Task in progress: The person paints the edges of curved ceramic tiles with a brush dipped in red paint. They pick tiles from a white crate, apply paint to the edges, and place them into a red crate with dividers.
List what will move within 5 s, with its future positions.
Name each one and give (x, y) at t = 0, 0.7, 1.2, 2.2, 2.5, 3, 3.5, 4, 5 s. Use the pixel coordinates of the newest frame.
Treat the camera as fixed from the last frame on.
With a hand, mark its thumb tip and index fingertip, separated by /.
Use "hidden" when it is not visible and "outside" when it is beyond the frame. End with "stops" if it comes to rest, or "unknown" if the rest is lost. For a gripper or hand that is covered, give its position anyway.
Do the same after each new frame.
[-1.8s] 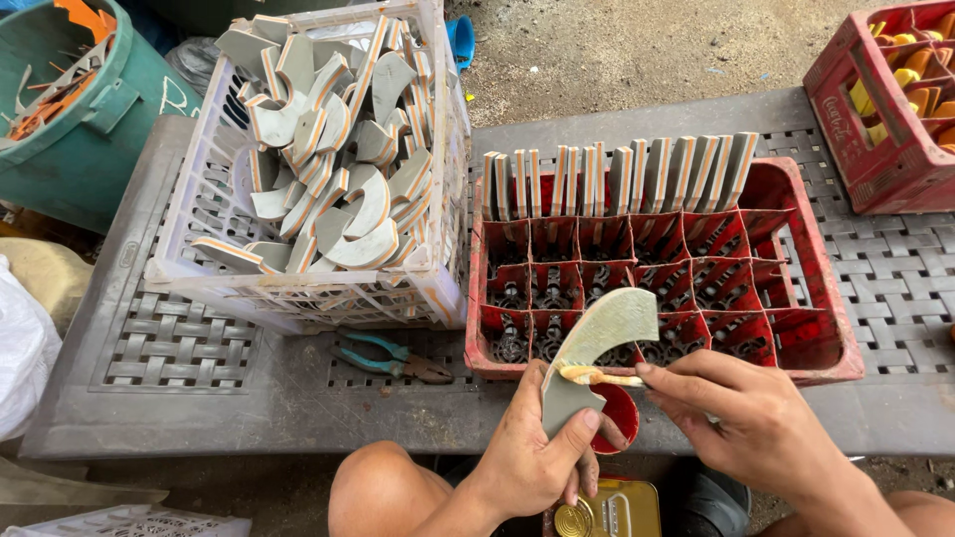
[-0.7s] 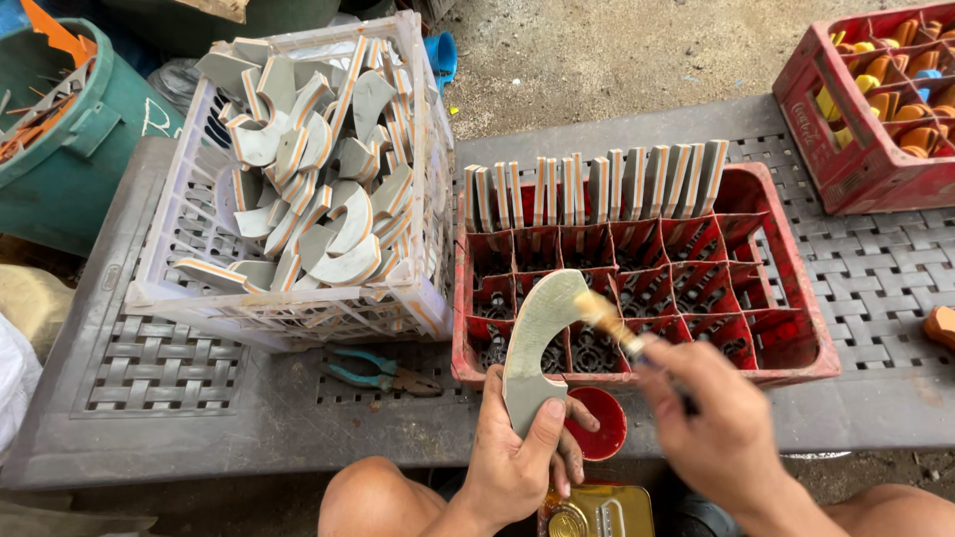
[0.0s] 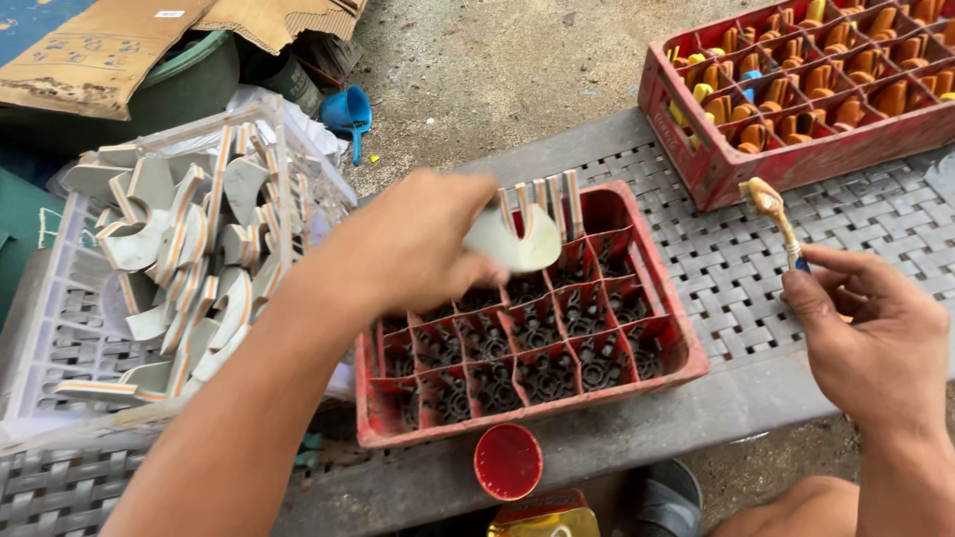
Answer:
glue-coated toothbrush: (791, 246) (788, 243) (764, 246) (652, 313) (585, 349) (575, 357) (584, 357) (571, 355) (586, 399)
curved gray layered piece: (510, 248) (586, 224) (593, 228) (597, 204) stops
curved gray layered piece: (236, 303) (236, 303) (236, 303) (236, 303) (236, 303) (264, 299) (149, 403) (360, 505) outside
left hand: (505, 279)/(485, 221) (584, 218)/(575, 203) (580, 217)/(584, 171) (325, 365)/(319, 357) (226, 312)/(208, 324) (275, 274)/(249, 291) (166, 461)/(169, 443) (344, 509)/(351, 480) outside
right hand: (792, 282)/(806, 259) (793, 272)/(801, 249) (768, 271)/(772, 248) (659, 334)/(657, 306) (599, 367)/(597, 338) (589, 375)/(588, 346) (594, 374)/(590, 342) (586, 372)/(578, 341) (597, 416)/(593, 385)

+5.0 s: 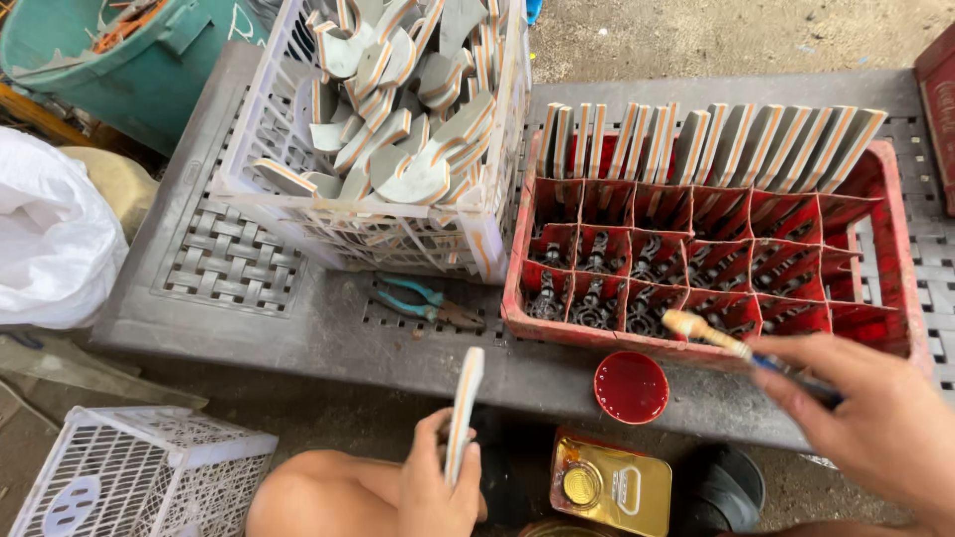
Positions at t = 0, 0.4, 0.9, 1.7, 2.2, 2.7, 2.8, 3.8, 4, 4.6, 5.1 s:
glue-coated toothbrush: (743, 352) (652, 389) (679, 398) (713, 413) (695, 395) (727, 377) (815, 386) (688, 315) (655, 345) (673, 328) (672, 356)
curved gray layered piece: (464, 406) (490, 358) (539, 319) (579, 307) (543, 278) (521, 261) (526, 254) (609, 315) (607, 309) (608, 315) (622, 322)
left hand: (473, 434)/(459, 404) (485, 398)/(489, 376) (538, 354)/(540, 340) (581, 348)/(574, 332) (545, 342)/(535, 318) (534, 320)/(530, 307) (535, 319)/(530, 308) (617, 373)/(613, 353) (610, 371)/(608, 351) (614, 374)/(611, 353) (625, 379)/(622, 354)
right hand: (753, 372)/(756, 340) (684, 424)/(664, 384) (703, 426)/(688, 380) (732, 444)/(722, 399) (723, 433)/(721, 392) (747, 409)/(749, 373) (801, 403)/(822, 369) (702, 346)/(703, 312) (688, 363)/(677, 329) (708, 361)/(685, 325) (734, 389)/(696, 349)

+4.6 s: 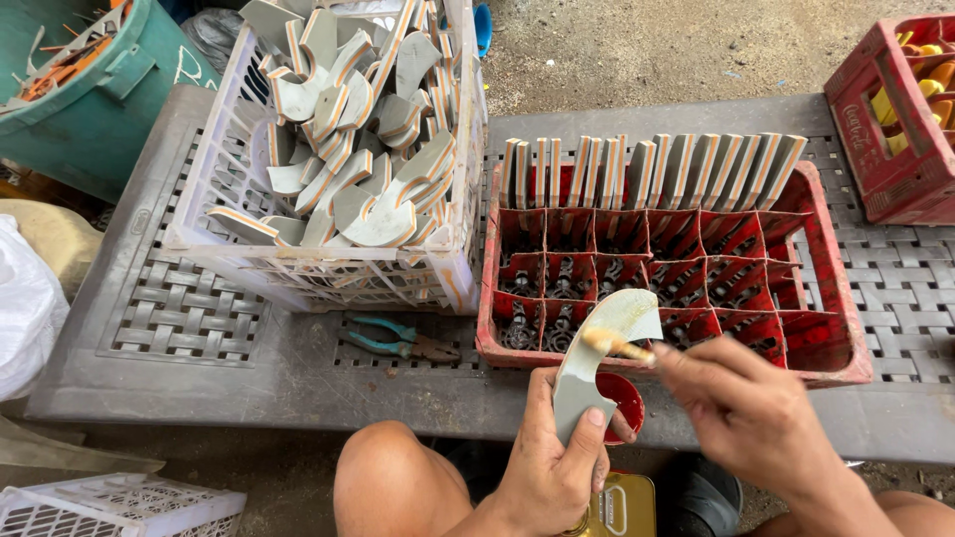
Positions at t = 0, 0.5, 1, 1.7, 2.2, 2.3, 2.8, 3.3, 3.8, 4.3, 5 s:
glue-coated toothbrush: (648, 357) (648, 383) (674, 386) (665, 386) (677, 324) (687, 322) (628, 350) (646, 334) (716, 328) (728, 314) (729, 338)
curved gray layered piece: (586, 349) (600, 355) (597, 358) (587, 348) (565, 333) (561, 330) (553, 329) (561, 334) (618, 347) (618, 339) (637, 393)
left hand: (597, 408)/(592, 385) (607, 413)/(602, 386) (607, 412)/(602, 388) (597, 404)/(592, 387) (583, 401)/(576, 382) (580, 399)/(572, 380) (576, 398)/(564, 377) (585, 411)/(571, 388) (560, 383)/(572, 341) (552, 378)/(569, 338) (550, 407)/(584, 374)
right hand: (683, 386)/(658, 354) (709, 412)/(671, 376) (725, 415)/(686, 383) (706, 410)/(679, 378) (682, 360)/(686, 326) (681, 358)/(688, 320) (655, 371)/(663, 335) (653, 369)/(657, 333) (750, 356)/(739, 321) (737, 359)/(726, 332) (757, 371)/(747, 340)

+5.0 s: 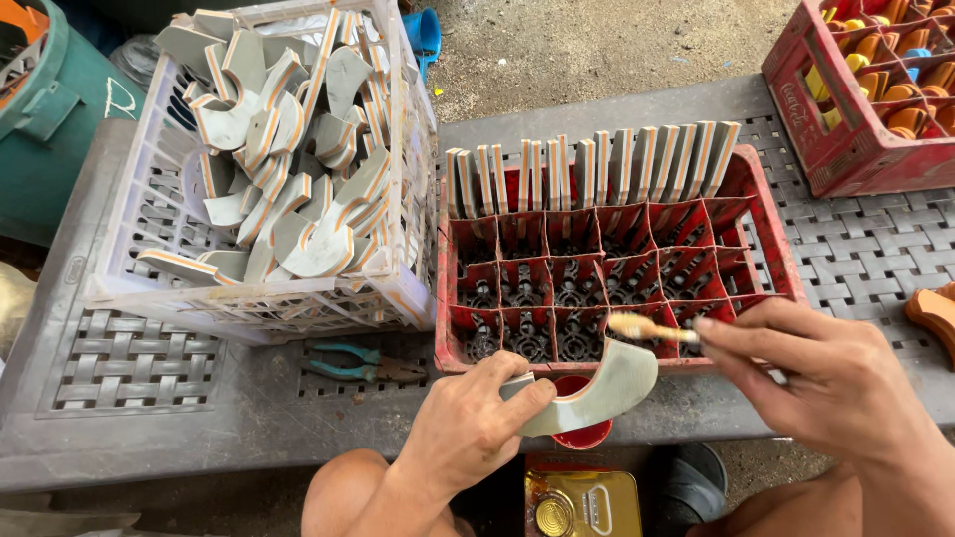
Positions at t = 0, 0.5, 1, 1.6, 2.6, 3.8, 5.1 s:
glue-coated toothbrush: (685, 336) (682, 359) (708, 330) (618, 390) (632, 395) (846, 253) (933, 254)
curved gray layered piece: (600, 400) (581, 385) (588, 381) (570, 354) (565, 354) (569, 339) (756, 169)
left hand: (517, 421)/(545, 386) (513, 418)/(536, 373) (511, 414)/(534, 369) (512, 402)/(524, 354) (507, 394)/(521, 351) (536, 401)/(531, 330) (763, 162)/(771, 110)
right hand: (714, 367)/(702, 336) (715, 378)/(701, 350) (720, 347)/(716, 321) (650, 406)/(635, 381) (653, 408)/(636, 379) (855, 285)/(869, 253) (943, 285)/(942, 257)

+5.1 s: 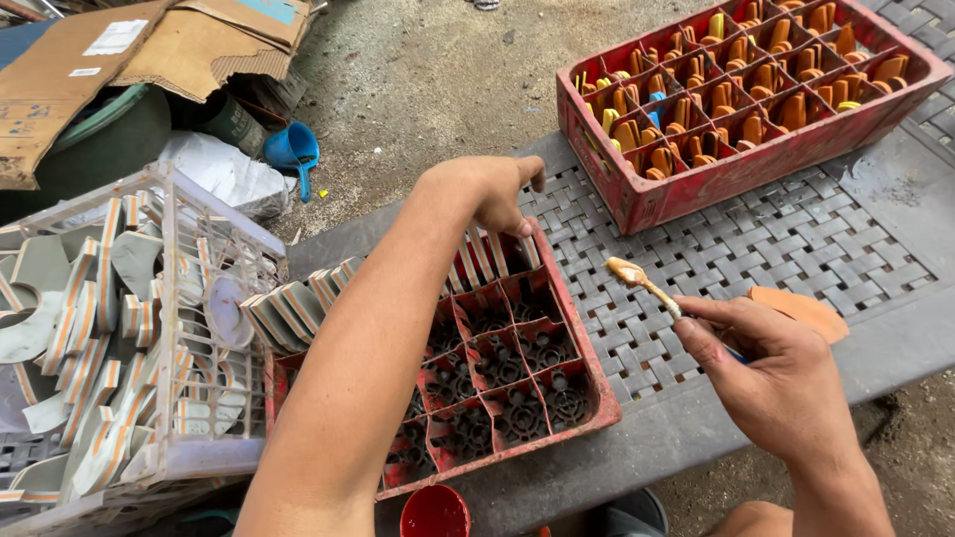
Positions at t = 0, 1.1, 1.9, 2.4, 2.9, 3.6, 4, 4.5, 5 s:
glue-coated toothbrush: (670, 304) (644, 321) (630, 326) (616, 330) (606, 328) (632, 316) (629, 323) (632, 320) (604, 358)
curved gray layered piece: hidden hidden hidden hidden hidden (72, 439) (154, 403) (69, 422) outside
left hand: (529, 240)/(534, 186) (532, 248)/(501, 192) (519, 219)/(493, 203) (529, 231)/(496, 218) (499, 244)/(489, 197) (76, 376)/(69, 372) (133, 420)/(135, 416) (82, 440)/(41, 431) outside
right hand: (682, 335)/(681, 304) (655, 349)/(652, 321) (641, 354)/(636, 324) (630, 357)/(628, 329) (618, 353)/(617, 322) (643, 343)/(642, 323) (639, 340)/(634, 321) (641, 339)/(638, 319) (611, 371)/(608, 354)

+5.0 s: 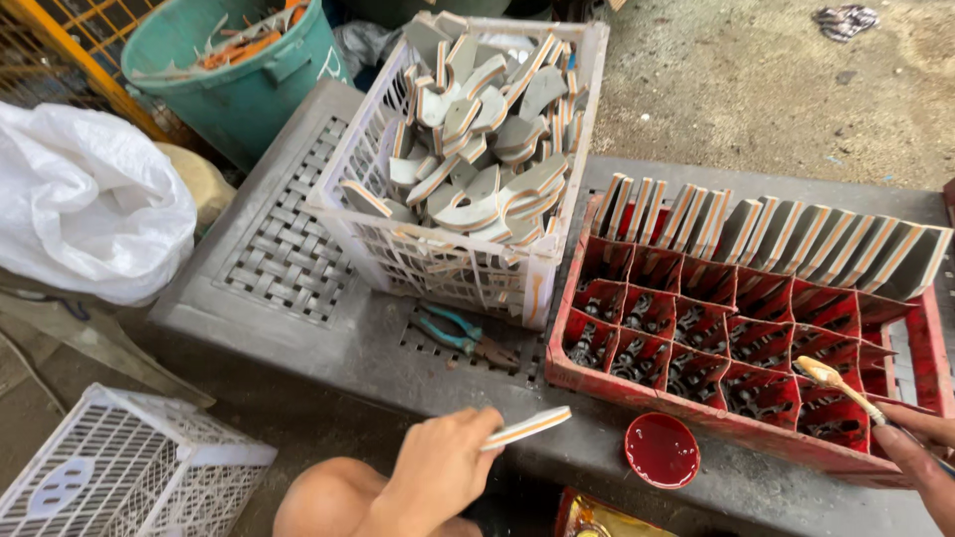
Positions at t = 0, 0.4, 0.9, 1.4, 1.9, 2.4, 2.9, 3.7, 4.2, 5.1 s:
glue-coated toothbrush: (874, 413) (744, 461) (736, 461) (712, 496) (701, 524) (901, 411) (713, 391) (742, 369) (728, 356) (721, 397)
curved gray layered piece: (522, 430) (500, 384) (570, 360) (599, 357) (611, 361) (626, 353) (671, 356) (654, 343) (638, 325) (680, 361)
left hand: (503, 441)/(495, 416) (482, 439)/(474, 419) (552, 410)/(547, 408) (584, 409)/(584, 404) (596, 412)/(595, 403) (623, 407)/(619, 399) (669, 421)/(664, 397) (657, 411)/(653, 389) (647, 403)/(643, 382) (669, 424)/(668, 395)
right hand: (881, 429)/(878, 412) (772, 496)/(756, 455) (752, 502)/(734, 453) outside/(722, 479) outside/(699, 510) (927, 452)/(906, 407) (737, 420)/(730, 381) (746, 393)/(762, 358) (725, 387)/(738, 358) (792, 437)/(746, 390)

